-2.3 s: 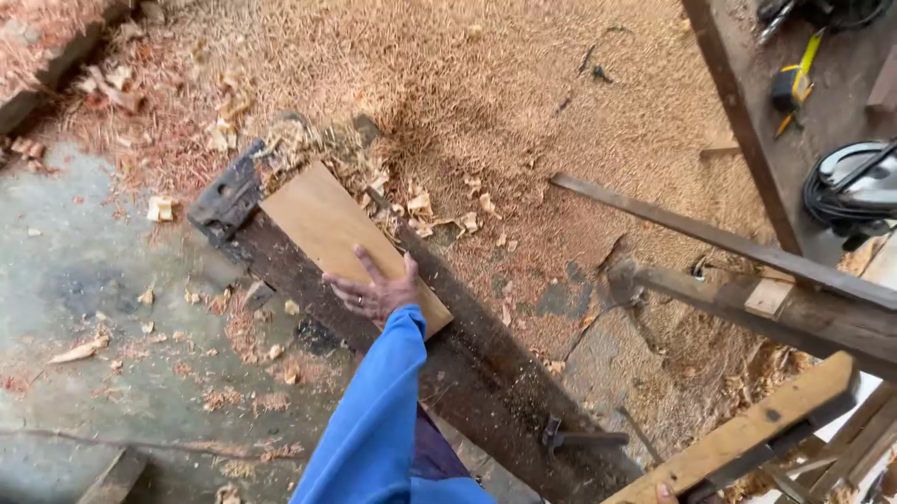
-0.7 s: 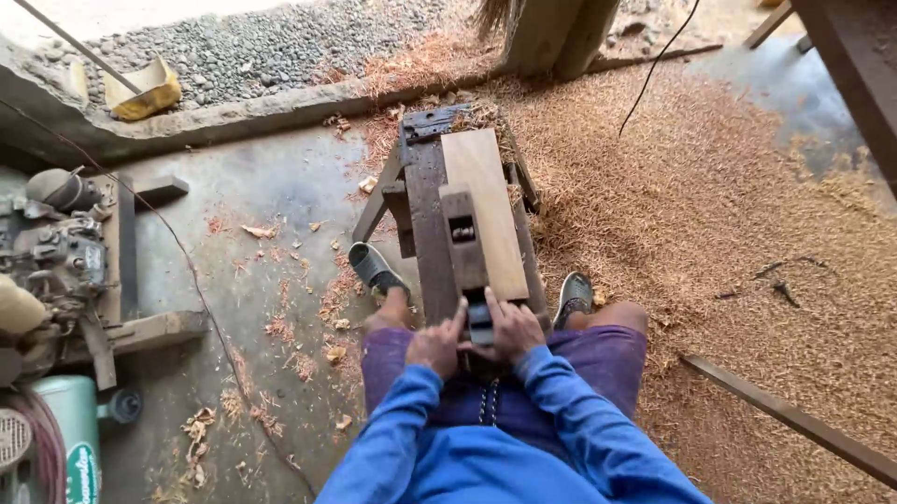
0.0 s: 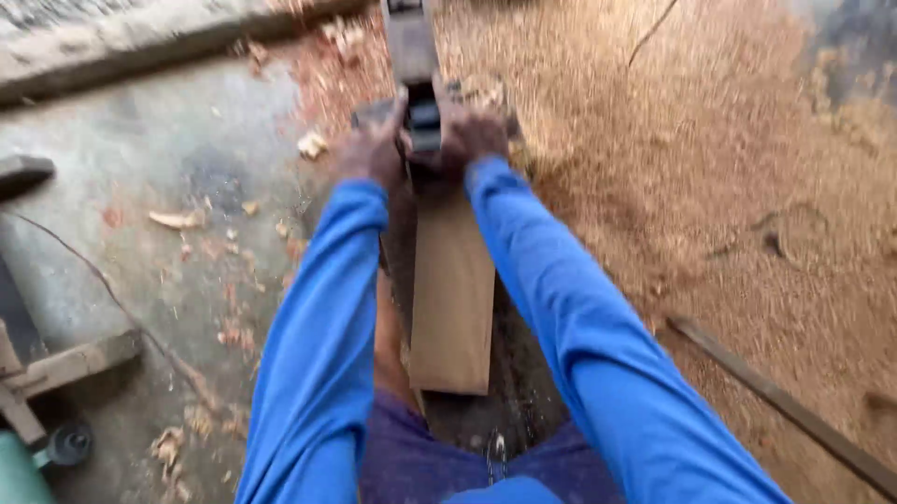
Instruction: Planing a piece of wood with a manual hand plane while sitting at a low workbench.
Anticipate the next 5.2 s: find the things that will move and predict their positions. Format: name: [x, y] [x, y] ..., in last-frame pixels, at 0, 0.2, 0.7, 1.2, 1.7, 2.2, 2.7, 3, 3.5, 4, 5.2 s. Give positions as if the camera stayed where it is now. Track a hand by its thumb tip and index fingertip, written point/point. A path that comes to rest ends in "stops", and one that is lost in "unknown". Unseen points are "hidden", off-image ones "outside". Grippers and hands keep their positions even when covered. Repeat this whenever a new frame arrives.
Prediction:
wooden hand plane: [416, 67] [433, 151] [470, 273] [448, 283] [444, 263] [463, 217] [606, 284] [582, 273] [430, 305] [402, 178] [391, 57]
light wooden board: [454, 280] [454, 280] [448, 259] [472, 251] [472, 251] [429, 238] [454, 242] [432, 175] [438, 246] stops
left hand: [404, 146]/[406, 100] [413, 240]/[419, 191] [444, 363]/[432, 295] [460, 369]/[435, 314] [448, 341]/[424, 296] [456, 298]/[419, 257] [510, 330]/[502, 288] [503, 274]/[489, 223] [439, 398]/[430, 333] [401, 282]/[394, 230] [389, 153]/[380, 101]
right hand: [404, 156]/[443, 97] [421, 241]/[458, 177] [442, 362]/[488, 292] [457, 370]/[481, 296] [448, 352]/[475, 279] [448, 306]/[479, 247] [598, 324]/[584, 310] [574, 334]/[563, 317] [446, 381]/[457, 333] [408, 283]/[426, 235] [384, 154]/[410, 109]

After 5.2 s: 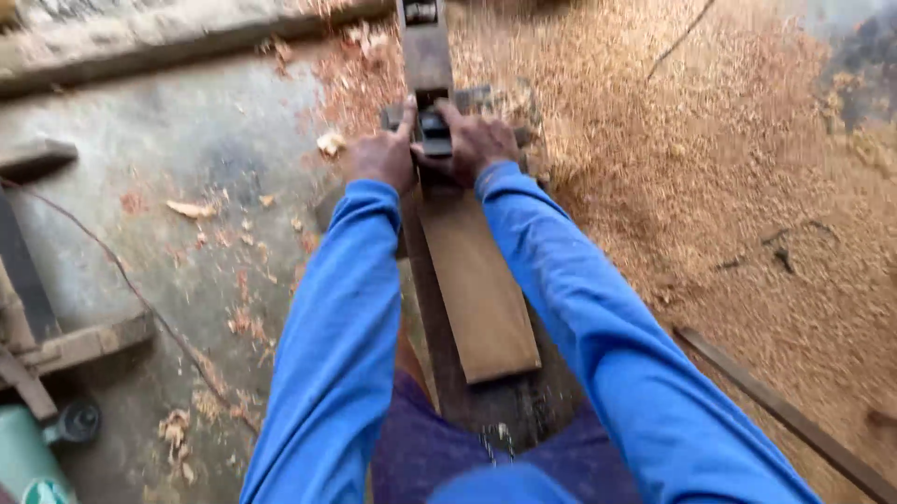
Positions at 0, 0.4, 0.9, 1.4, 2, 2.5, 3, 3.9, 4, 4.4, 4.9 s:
wooden hand plane: [428, 67] [456, 310] [403, 93] [447, 293] [391, 67] [445, 321] [401, 75] [435, 275] [419, 201] [401, 120] [403, 137]
left hand: [417, 161]/[412, 109] [436, 408]/[442, 354] [390, 166]/[394, 118] [427, 390]/[428, 345] [396, 161]/[386, 112] [427, 413]/[428, 357] [399, 151]/[389, 105] [420, 354]/[420, 300] [406, 289]/[408, 232] [395, 203]/[389, 151] [388, 197]/[394, 153]
right hand: [414, 163]/[443, 119] [447, 412]/[472, 350] [395, 167]/[424, 135] [442, 396]/[464, 340] [392, 167]/[418, 124] [438, 417]/[462, 359] [393, 157]/[421, 115] [434, 353]/[453, 305] [422, 282]/[441, 243] [395, 211]/[422, 170] [397, 202]/[423, 174]

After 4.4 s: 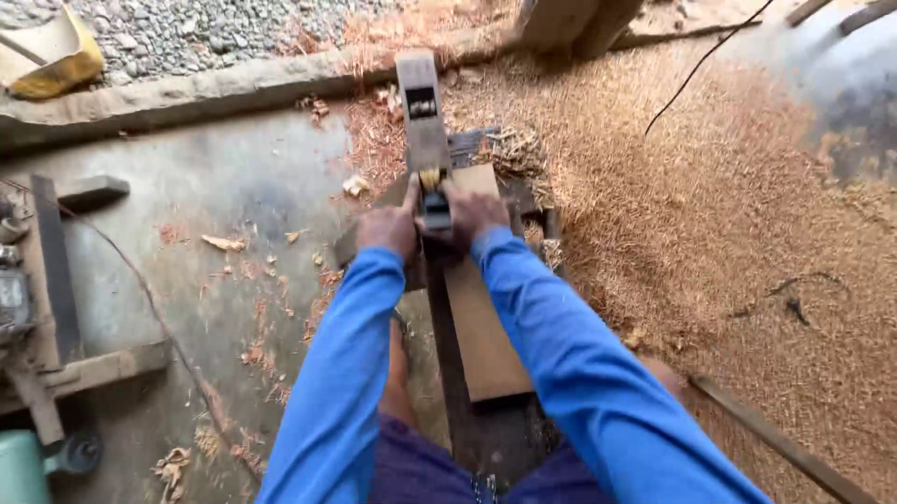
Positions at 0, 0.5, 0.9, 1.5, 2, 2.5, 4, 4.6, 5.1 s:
wooden hand plane: [428, 140] [428, 156] [440, 99] [458, 311] [438, 97] [491, 310] [473, 93] [474, 269] [446, 108]
left hand: [418, 217]/[415, 168] [412, 212]/[419, 171] [418, 182]/[426, 138] [437, 394]/[439, 342] [423, 167]/[427, 128] [468, 404]/[466, 343] [444, 187]/[453, 131] [448, 344]/[453, 296] [413, 195]/[426, 149]
right hand: [419, 222]/[446, 185] [421, 215]/[446, 190] [431, 191]/[460, 162] [451, 395]/[469, 346] [427, 171]/[453, 144] [476, 403]/[493, 351] [459, 188]/[482, 158] [480, 352]/[483, 308] [456, 197]/[458, 172]

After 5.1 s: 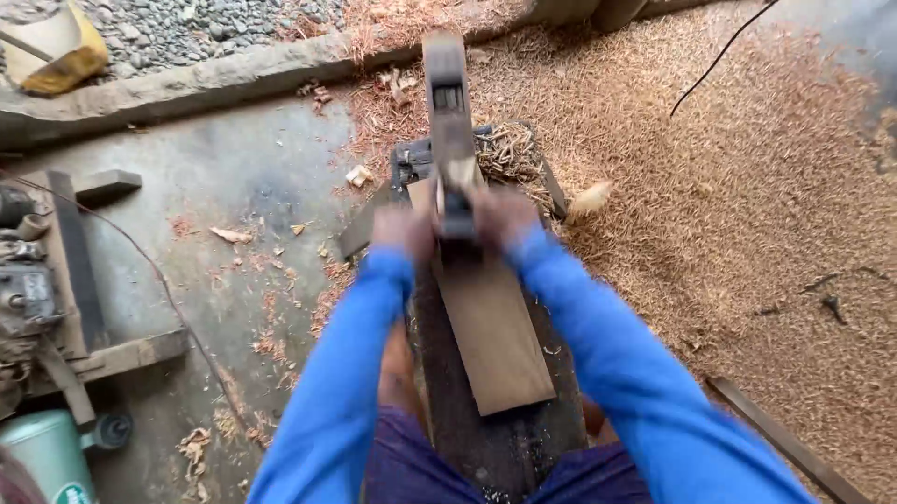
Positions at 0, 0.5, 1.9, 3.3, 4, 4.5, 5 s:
wooden hand plane: [451, 140] [467, 242] [469, 295] [414, 158] [437, 211] [429, 200] [440, 201]
left hand: [420, 229]/[432, 181] [441, 333]/[448, 280] [453, 377]/[454, 328] [418, 238]/[404, 191] [423, 300]/[424, 246] [415, 280]/[413, 225] [416, 292]/[423, 236]
right hand: [464, 229]/[466, 203] [474, 342]/[480, 293] [475, 375]/[492, 306] [413, 247]/[438, 170] [429, 306]/[460, 237] [434, 286]/[456, 226] [428, 293]/[459, 223]

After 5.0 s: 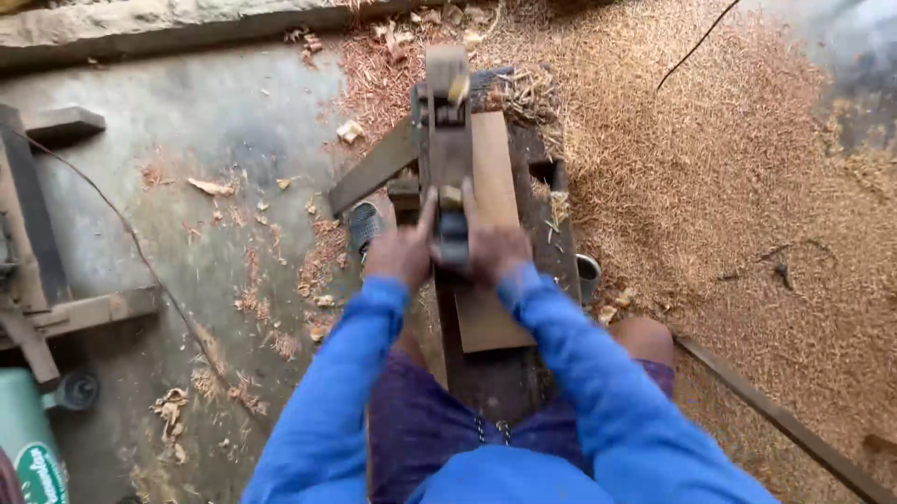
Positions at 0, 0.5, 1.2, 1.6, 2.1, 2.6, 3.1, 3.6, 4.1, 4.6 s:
wooden hand plane: [450, 154] [449, 185] [434, 43] [457, 252] [439, 79] [464, 198] [453, 167] [477, 196] [458, 88] [480, 163]
left hand: [417, 249]/[428, 191] [419, 274]/[427, 220] [418, 124]/[417, 73] [424, 345]/[433, 289] [416, 168]/[419, 119] [426, 282]/[444, 241] [419, 255]/[432, 213] [439, 283]/[457, 237] [426, 184]/[435, 135] [451, 252]/[458, 209]
right hand: [434, 249]/[469, 178] [439, 273]/[465, 205] [421, 132]/[454, 60] [444, 350]/[481, 278] [426, 171]/[459, 109] [448, 295]/[487, 227] [457, 255]/[474, 196] [461, 296]/[499, 226] [440, 185]/[476, 115] [474, 253]/[503, 187]

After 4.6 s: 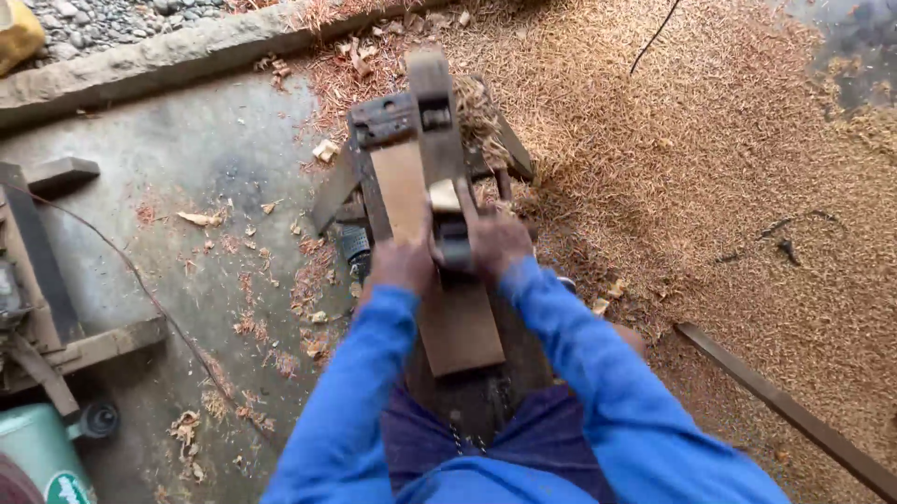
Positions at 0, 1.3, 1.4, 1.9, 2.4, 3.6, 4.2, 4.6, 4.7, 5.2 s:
wooden hand plane: [442, 157] [469, 311] [457, 272] [409, 118] [429, 247] [424, 172] [423, 152] [417, 107] [443, 152] [445, 166]
left hand: [424, 250]/[426, 206] [450, 396]/[448, 340] [435, 358]/[437, 307] [404, 200]/[397, 150] [421, 347]/[413, 289] [396, 256]/[406, 209] [396, 238]/[402, 187] [407, 191]/[403, 142] [424, 236]/[427, 188] [424, 253]/[424, 221]
right hand: [443, 251]/[465, 180] [458, 399]/[487, 320] [454, 357]/[475, 284] [404, 208]/[432, 133] [427, 348]/[449, 269] [419, 265]/[448, 194] [415, 247]/[445, 173] [415, 199]/[442, 125] [440, 241]/[468, 169] [453, 251]/[465, 182]

